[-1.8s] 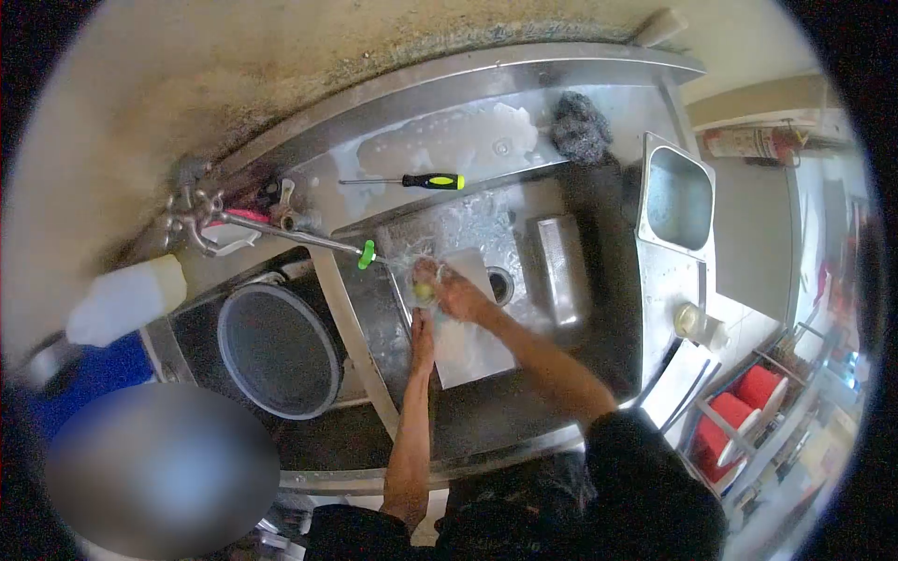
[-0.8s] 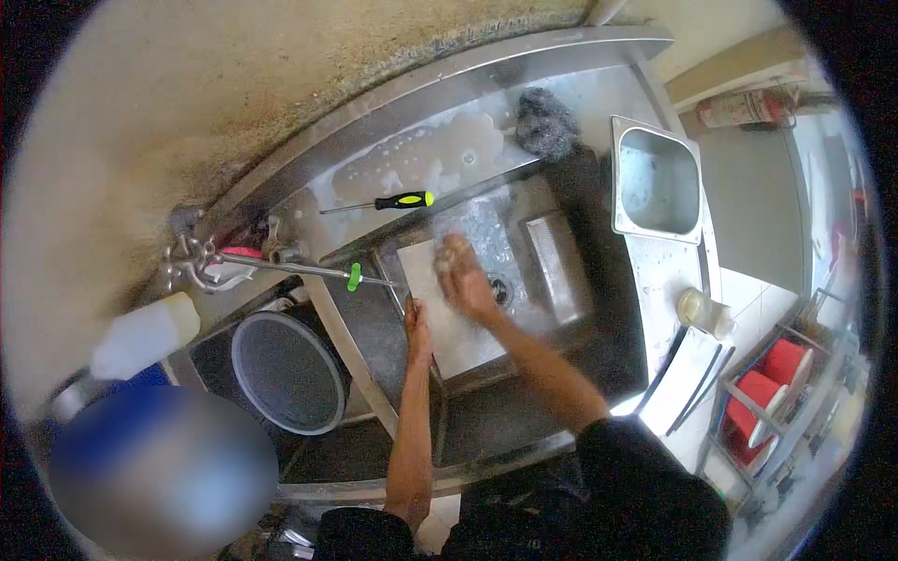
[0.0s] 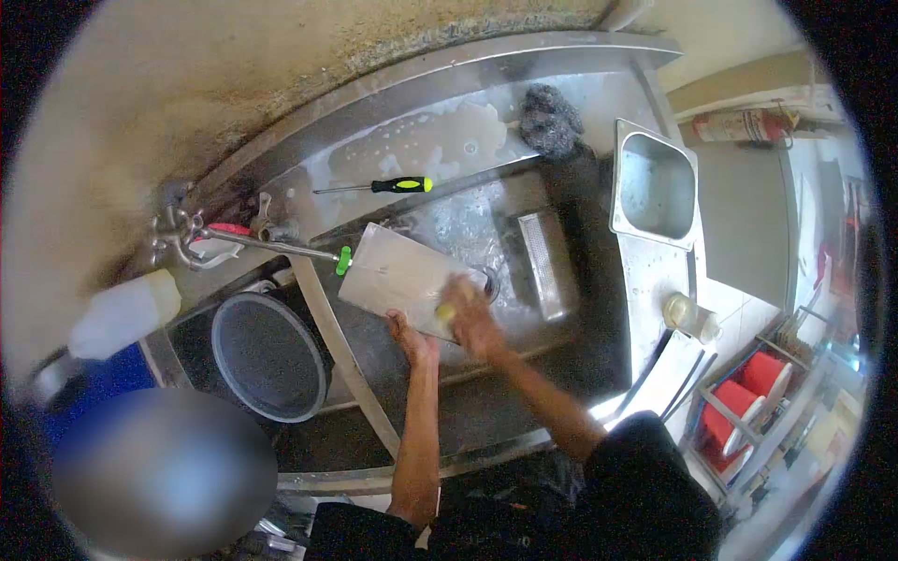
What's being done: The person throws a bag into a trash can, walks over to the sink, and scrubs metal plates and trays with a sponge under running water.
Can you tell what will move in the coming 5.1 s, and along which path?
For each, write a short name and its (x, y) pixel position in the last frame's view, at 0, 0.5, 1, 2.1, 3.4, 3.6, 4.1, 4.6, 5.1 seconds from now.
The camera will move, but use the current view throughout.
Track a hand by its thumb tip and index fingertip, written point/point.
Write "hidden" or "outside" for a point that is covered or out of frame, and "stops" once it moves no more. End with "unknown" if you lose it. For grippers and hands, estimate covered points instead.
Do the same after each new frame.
flat rectangular steel plate: (411, 283) (440, 296) (445, 293) (452, 286) (407, 289) (411, 287) (433, 281) (433, 255) (440, 253)
yellow sponge: (449, 309) (458, 279) (439, 317) (468, 271) (416, 228) (425, 242) (445, 256) (436, 241) (420, 267)
left hand: (393, 308)/(397, 296) (406, 294)/(404, 290) (406, 295)/(413, 293) (437, 296)/(446, 290) (371, 294)/(378, 292) (367, 300)/(375, 291) (382, 278)/(402, 273) (377, 263)/(401, 248) (389, 269)/(412, 256)
right hand: (453, 314)/(453, 287) (461, 269)/(449, 244) (436, 303)/(428, 285) (470, 259)/(470, 247) (408, 239)/(403, 219) (432, 259)/(429, 258) (430, 285)/(420, 262) (426, 256)/(422, 231) (419, 284)/(406, 261)

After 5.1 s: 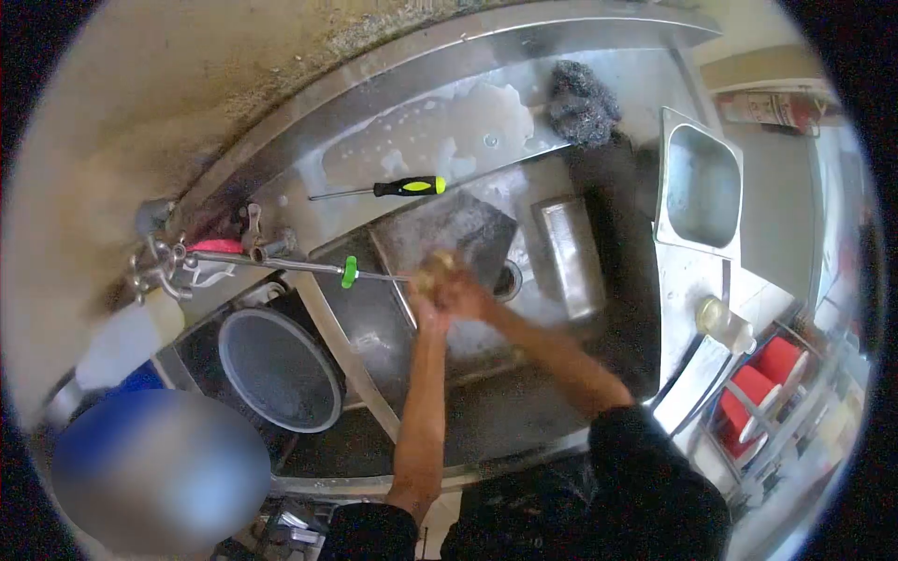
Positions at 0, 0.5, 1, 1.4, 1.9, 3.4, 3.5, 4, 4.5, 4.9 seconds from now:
flat rectangular steel plate: (457, 252) (455, 251) (453, 284) (454, 282) (462, 284) (468, 274) (468, 273) (438, 281) (459, 283) (457, 282)
yellow sponge: (435, 272) (456, 292) (458, 242) (497, 229) (479, 275) (688, 284) (706, 281) (701, 273) stops
left hand: (402, 272)/(426, 257) (402, 293)/(421, 279) (399, 315)/(415, 303) (386, 295)/(393, 289) (431, 265)/(436, 255) (415, 273)/(429, 263) (422, 277)/(430, 266) (409, 304)/(404, 290) (410, 266)/(412, 265) (412, 263)/(409, 261)
right hand: (435, 291)/(419, 266) (463, 290)/(458, 261) (440, 272)/(435, 245) (479, 231)/(490, 247) (464, 293)/(463, 264) (678, 304)/(695, 278) (691, 294)/(709, 269) (449, 304)/(449, 264) (466, 256)/(467, 238) (454, 272)/(452, 254)

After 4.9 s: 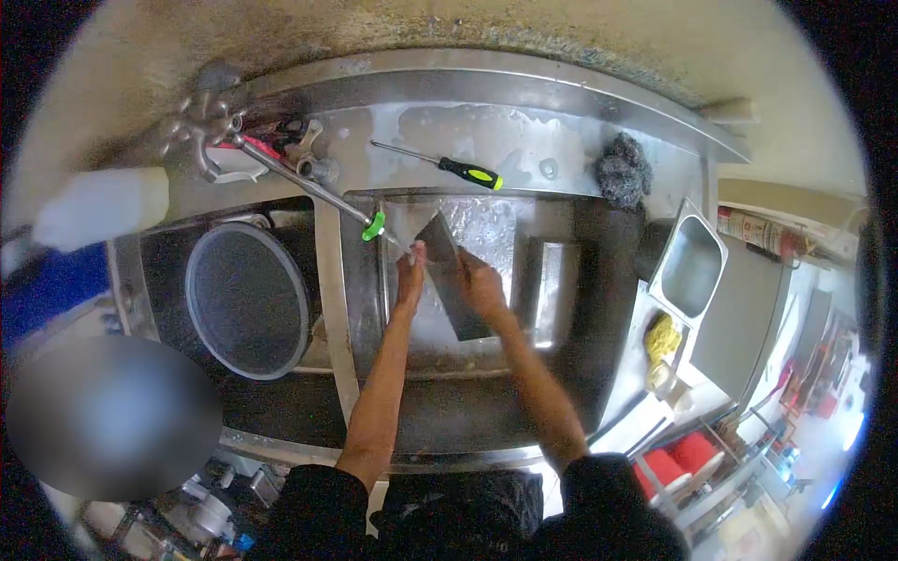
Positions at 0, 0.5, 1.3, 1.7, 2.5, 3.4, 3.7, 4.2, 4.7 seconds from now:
flat rectangular steel plate: (455, 276) (459, 304) (439, 256) (435, 261) (424, 257) (640, 459) (638, 454) (647, 465) (637, 437)
narrow perforated steel tray: (554, 293) (554, 293) (554, 293) (554, 293) (554, 293) (554, 293) (554, 293) (554, 293) (531, 282)
left hand: (421, 244)/(413, 243) (417, 249)/(432, 248) (389, 241)/(401, 237) (417, 245)/(426, 242) (415, 278)/(405, 269) (627, 476)/(643, 455) (614, 472)/(631, 457) (539, 413)/(546, 397) (446, 366)/(443, 351)
right hand: (458, 267)/(461, 250) (428, 265)/(427, 232) (478, 264)/(484, 256) (461, 288)/(463, 276) (497, 373)/(520, 351) (650, 471)/(652, 462) (645, 462)/(658, 460) (623, 452)/(638, 447) (513, 296)/(551, 277)

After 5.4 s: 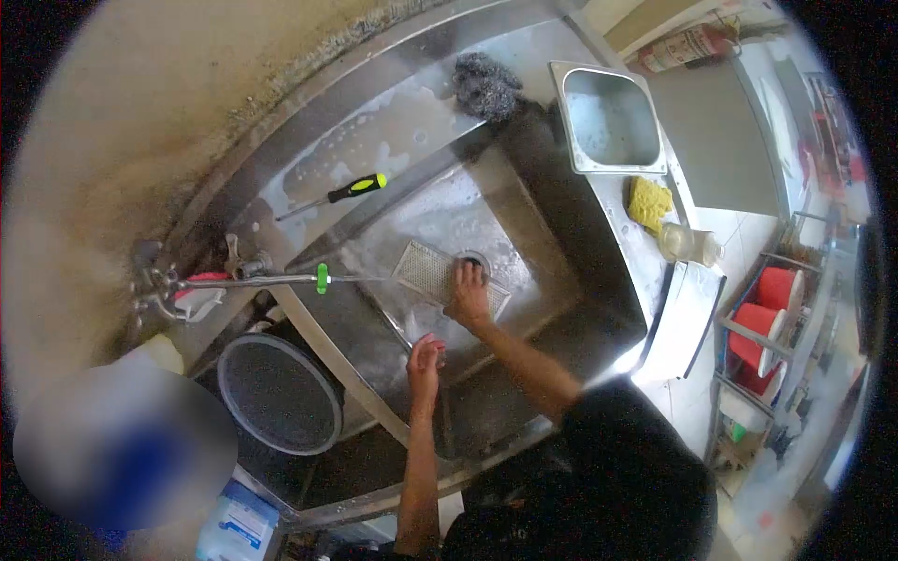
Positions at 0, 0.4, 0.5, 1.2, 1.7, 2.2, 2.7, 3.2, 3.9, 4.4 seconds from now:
yellow sponge: (648, 203) (648, 203) (648, 203) (600, 112) (610, 98) (431, 272) (424, 282) (409, 267) (405, 242) (459, 229)
narrow perforated steel tray: (450, 282) (444, 290) (440, 290) (396, 282) (418, 256) (432, 258) (426, 253) (433, 246) (437, 239) (441, 239)
left hand: (430, 340)/(429, 330) (436, 313)/(418, 308) (441, 296)/(411, 298) (424, 285)/(368, 273) (439, 296)/(384, 286) (443, 298)/(393, 297) (435, 295)/(383, 291) (435, 288)/(390, 278) (427, 265)/(388, 261) (443, 284)/(390, 266)
right hand: (447, 302)/(460, 258) (451, 301)/(470, 260) (491, 279)/(516, 244) (610, 126)/(624, 101) (589, 100)/(588, 85) (423, 275)/(412, 265) (427, 284)/(407, 276) (407, 291)/(387, 282) (397, 271)/(382, 248) (438, 258)/(430, 239)

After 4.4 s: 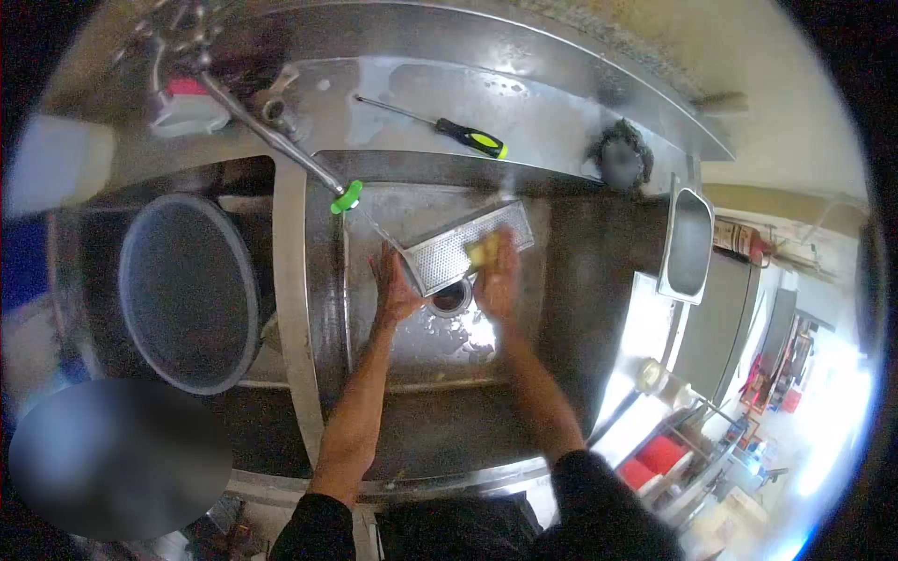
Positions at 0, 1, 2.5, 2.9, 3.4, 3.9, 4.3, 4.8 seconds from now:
yellow sponge: (485, 251) (417, 271) (519, 230) (522, 212) (458, 222) (523, 232) (588, 338) (542, 289)
left hand: (437, 292)/(397, 239) (434, 293)/(398, 246) (444, 278)/(421, 227) (445, 283)/(421, 231) (442, 279)/(412, 230) (429, 295)/(399, 242) (434, 292)/(422, 231) (432, 273)/(422, 238)
right hand: (455, 265)/(459, 241) (420, 266)/(414, 250) (462, 245)/(478, 212) (500, 229)/(517, 210) (442, 234)/(453, 200) (509, 244)/(526, 220) (595, 349)/(626, 322) (655, 221)/(662, 204)

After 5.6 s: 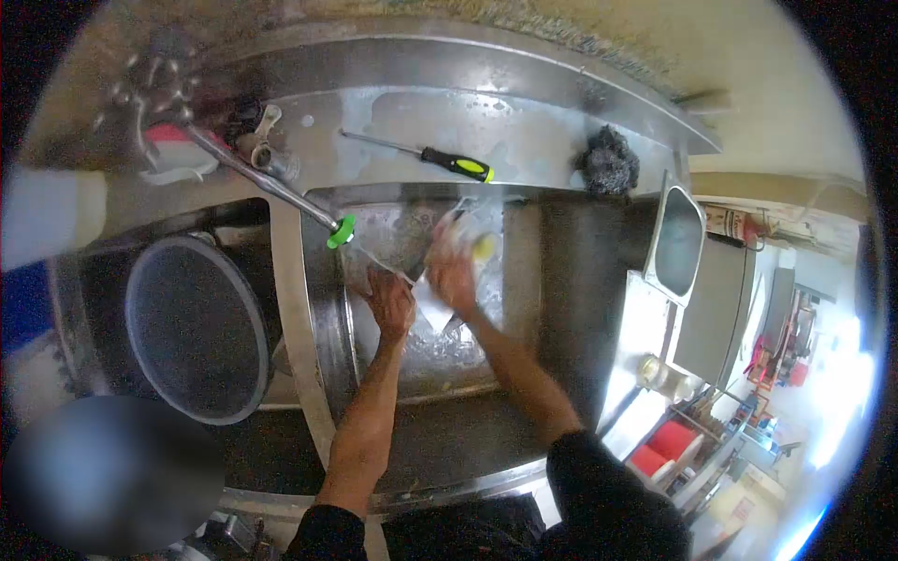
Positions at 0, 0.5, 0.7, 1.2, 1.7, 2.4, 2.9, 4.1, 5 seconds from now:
yellow sponge: (478, 248) (457, 260) (440, 316) (448, 326) (479, 237) (412, 290) (430, 243) (436, 307) (414, 260)
narrow perforated steel tray: (452, 266) (451, 272) (453, 273) (464, 274) (445, 284) (415, 332) (408, 290) (388, 271) (377, 269)
left hand: (403, 279)/(392, 270) (404, 269)/(396, 256) (421, 247)/(408, 229) (480, 268)/(438, 225) (461, 306)/(428, 260) (428, 356)/(394, 318) (416, 311)/(381, 274) (352, 280)/(372, 273) (358, 284)/(392, 271)
right hand: (434, 262)/(439, 239) (448, 280)/(452, 256) (434, 325)/(423, 302) (448, 329)/(434, 316) (483, 243)/(476, 234) (416, 298)/(403, 286) (437, 247)/(421, 243) (436, 306)/(422, 276) (424, 248)/(426, 217)

